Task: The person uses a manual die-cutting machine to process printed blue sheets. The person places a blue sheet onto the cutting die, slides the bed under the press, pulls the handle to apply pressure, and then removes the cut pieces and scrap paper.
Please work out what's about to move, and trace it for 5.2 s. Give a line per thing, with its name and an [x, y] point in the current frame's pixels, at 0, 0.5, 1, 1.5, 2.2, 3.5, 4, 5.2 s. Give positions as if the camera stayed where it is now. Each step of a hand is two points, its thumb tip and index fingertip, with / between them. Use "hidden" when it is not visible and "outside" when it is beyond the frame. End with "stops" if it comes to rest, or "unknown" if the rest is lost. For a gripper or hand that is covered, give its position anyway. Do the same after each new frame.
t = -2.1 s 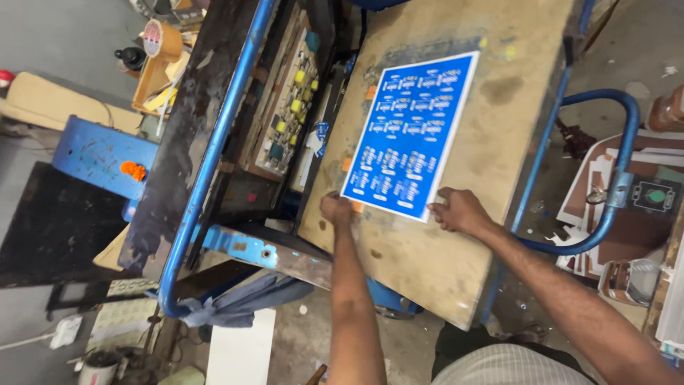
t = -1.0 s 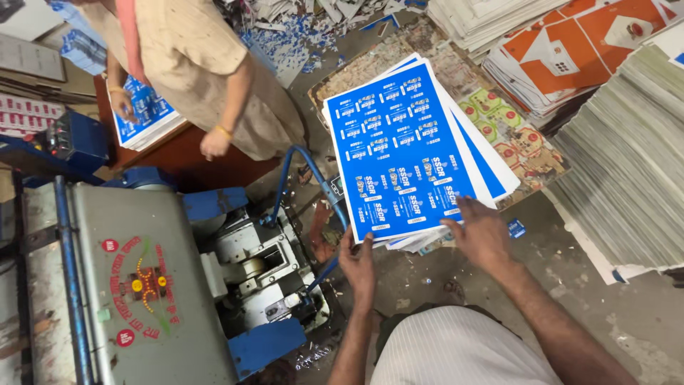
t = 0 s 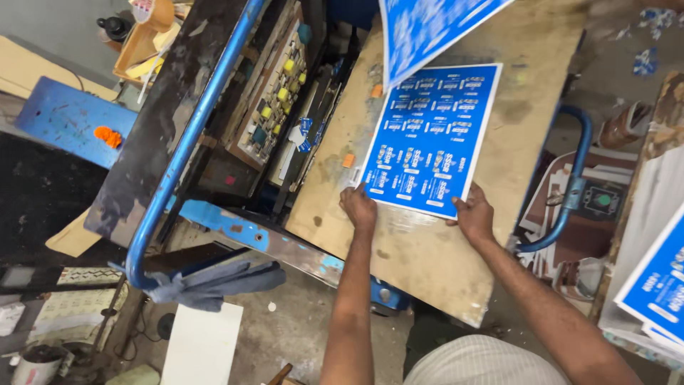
blue printed sheet: [430, 139] [368, 127] [368, 127] [368, 127] [368, 127] [368, 127] [368, 127] hidden
blue printed sheet: [660, 283] [660, 283] outside outside [592, 126] hidden hidden hidden
blue printed sheet: hidden hidden hidden hidden outside outside outside [419, 142]
left hand: [366, 196]/[365, 185] [301, 181]/[300, 174] [464, 210]/[464, 201] [649, 290]/[650, 259] [445, 191]/[439, 166] [492, 214]/[487, 201] [642, 282]/[645, 251] [357, 195]/[352, 187]
right hand: [455, 200]/[469, 181] [427, 202]/[428, 181] outside outside [604, 224]/[618, 200] outside outside [438, 201]/[445, 188]

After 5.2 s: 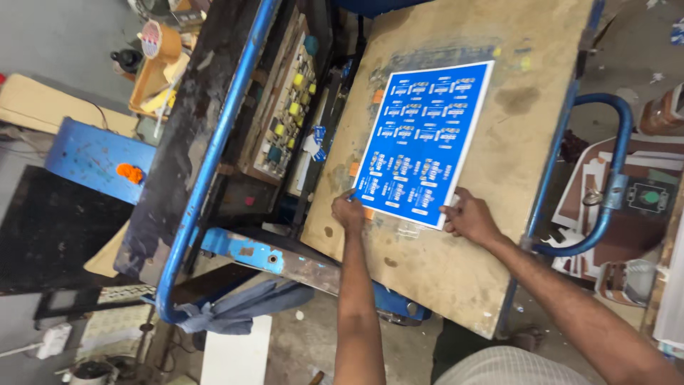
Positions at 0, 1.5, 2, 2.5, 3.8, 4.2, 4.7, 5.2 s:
blue printed sheet: [420, 141] hidden [410, 94] [410, 94] [410, 94] hidden hidden hidden
blue printed sheet: hidden outside [552, 141] [418, 154] hidden [436, 180] stops
blue printed sheet: hidden outside outside hidden [662, 202] outside [444, 128] outside
left hand: [357, 197]/[352, 188] outside [435, 203]/[433, 185] [352, 208]/[352, 203] outside [650, 258]/[646, 214] [383, 189]/[380, 179] [309, 177]/[306, 175]
right hand: [442, 208]/[449, 192] outside [578, 229]/[591, 209] [441, 217]/[446, 205] outside outside [479, 202]/[494, 184] [549, 299]/[511, 279]

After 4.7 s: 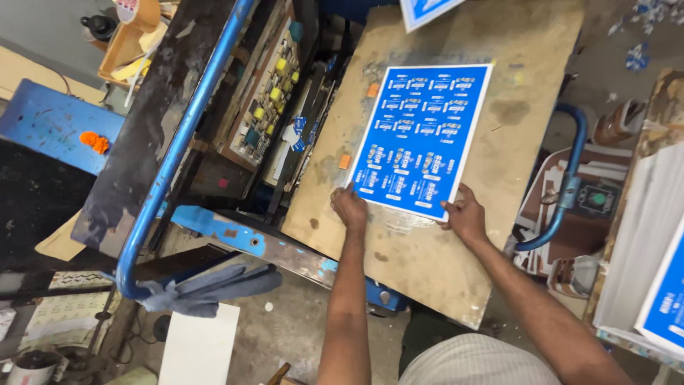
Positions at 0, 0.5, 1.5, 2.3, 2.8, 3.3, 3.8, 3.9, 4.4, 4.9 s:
blue printed sheet: [419, 139] outside outside outside outside outside outside outside hidden hidden
blue printed sheet: [667, 305] [667, 305] outside [466, 155] [386, 162] stops
blue printed sheet: hidden hidden hidden outside outside outside outside outside outside [431, 154]
left hand: [357, 194]/[354, 184] [281, 178]/[278, 176] [645, 295]/[637, 263] [378, 200]/[377, 188] [326, 200]/[326, 193] [375, 209]/[377, 204] [621, 290]/[625, 262] [644, 292]/[641, 261] [590, 249]/[583, 206] [367, 213]/[364, 201]
right hand: [446, 204]/[460, 187] [500, 283]/[466, 267] outside [482, 210]/[496, 193] [422, 212]/[426, 198] outside outside outside outside [455, 218]/[469, 200]

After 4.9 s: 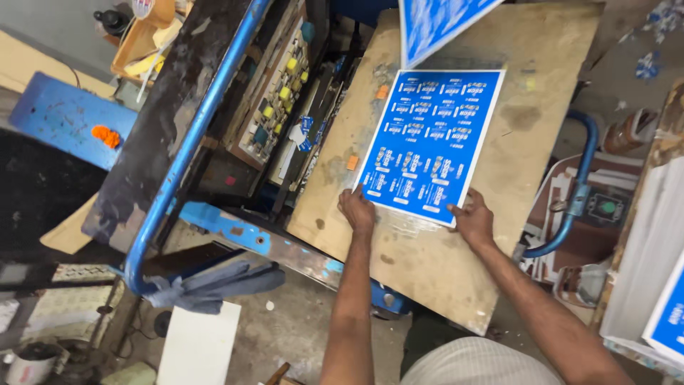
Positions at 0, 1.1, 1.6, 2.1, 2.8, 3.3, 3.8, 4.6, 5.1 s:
blue printed sheet: [432, 144] hidden hidden outside outside outside outside hidden hidden
blue printed sheet: [669, 310] outside outside outside [422, 145] stops
blue printed sheet: hidden hidden hidden outside outside outside outside [608, 133] [424, 145]
left hand: [363, 198]/[362, 186] [579, 270]/[570, 247] [678, 288]/[670, 255] [492, 210]/[483, 180] [351, 189]/[348, 183] [378, 184]/[381, 174] [621, 286]/[621, 259] [467, 204]/[466, 183] [355, 196]/[355, 187]
right hand: [450, 205]/[465, 189] outside outside [647, 265]/[660, 242] [445, 195]/[449, 181] outside outside [620, 255]/[638, 231] [443, 209]/[452, 194]

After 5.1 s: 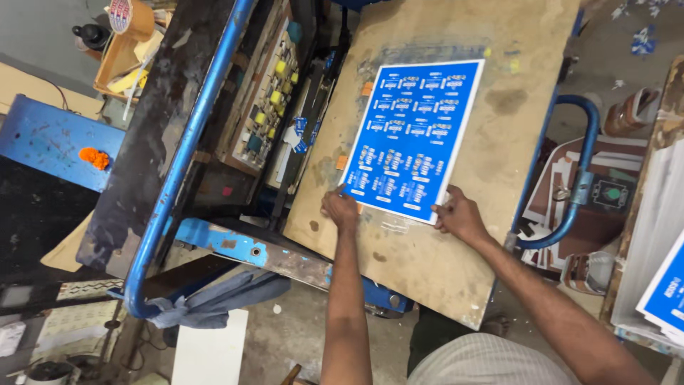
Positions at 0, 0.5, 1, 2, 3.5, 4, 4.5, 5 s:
blue printed sheet: [411, 139] hidden hidden outside outside outside hidden hidden
blue printed sheet: [667, 294] [667, 294] outside [580, 131] hidden hidden [400, 117] [400, 117]
blue printed sheet: hidden hidden hidden outside outside outside [527, 121] [416, 139]
left hand: [344, 196]/[343, 186] [268, 168]/[267, 157] [596, 268]/[584, 242] [445, 198]/[441, 174] [609, 289]/[600, 255] outside [422, 193]/[421, 176] [348, 194]/[346, 186]
right hand: [433, 208]/[442, 190] [539, 247]/[549, 220] outside [597, 239]/[611, 215] outside outside [548, 215]/[563, 195] [440, 201]/[446, 184]

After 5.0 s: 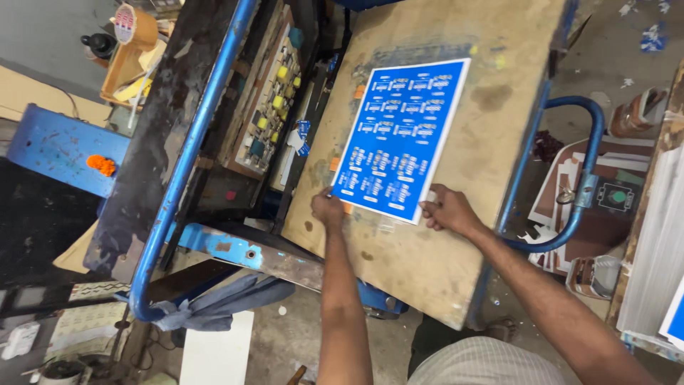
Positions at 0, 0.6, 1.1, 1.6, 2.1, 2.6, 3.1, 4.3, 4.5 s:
blue printed sheet: [399, 139] hidden hidden hidden [392, 58] [392, 58] [392, 58] hidden hidden
blue printed sheet: [675, 315] outside outside outside [448, 145] [382, 139] stops
blue printed sheet: hidden hidden hidden outside outside outside outside [611, 118] [477, 120]
left hand: [334, 197]/[332, 189] [371, 203]/[372, 198] [635, 289]/[632, 259] [621, 261]/[618, 221] [379, 203]/[377, 189] [319, 193]/[318, 184] [442, 213]/[449, 208] [484, 206]/[484, 182] [397, 188]/[394, 173]
right hand: [423, 202]/[430, 185] outside outside outside [477, 206]/[489, 187] [424, 206]/[426, 192] outside [649, 254]/[654, 230] [503, 201]/[518, 181]

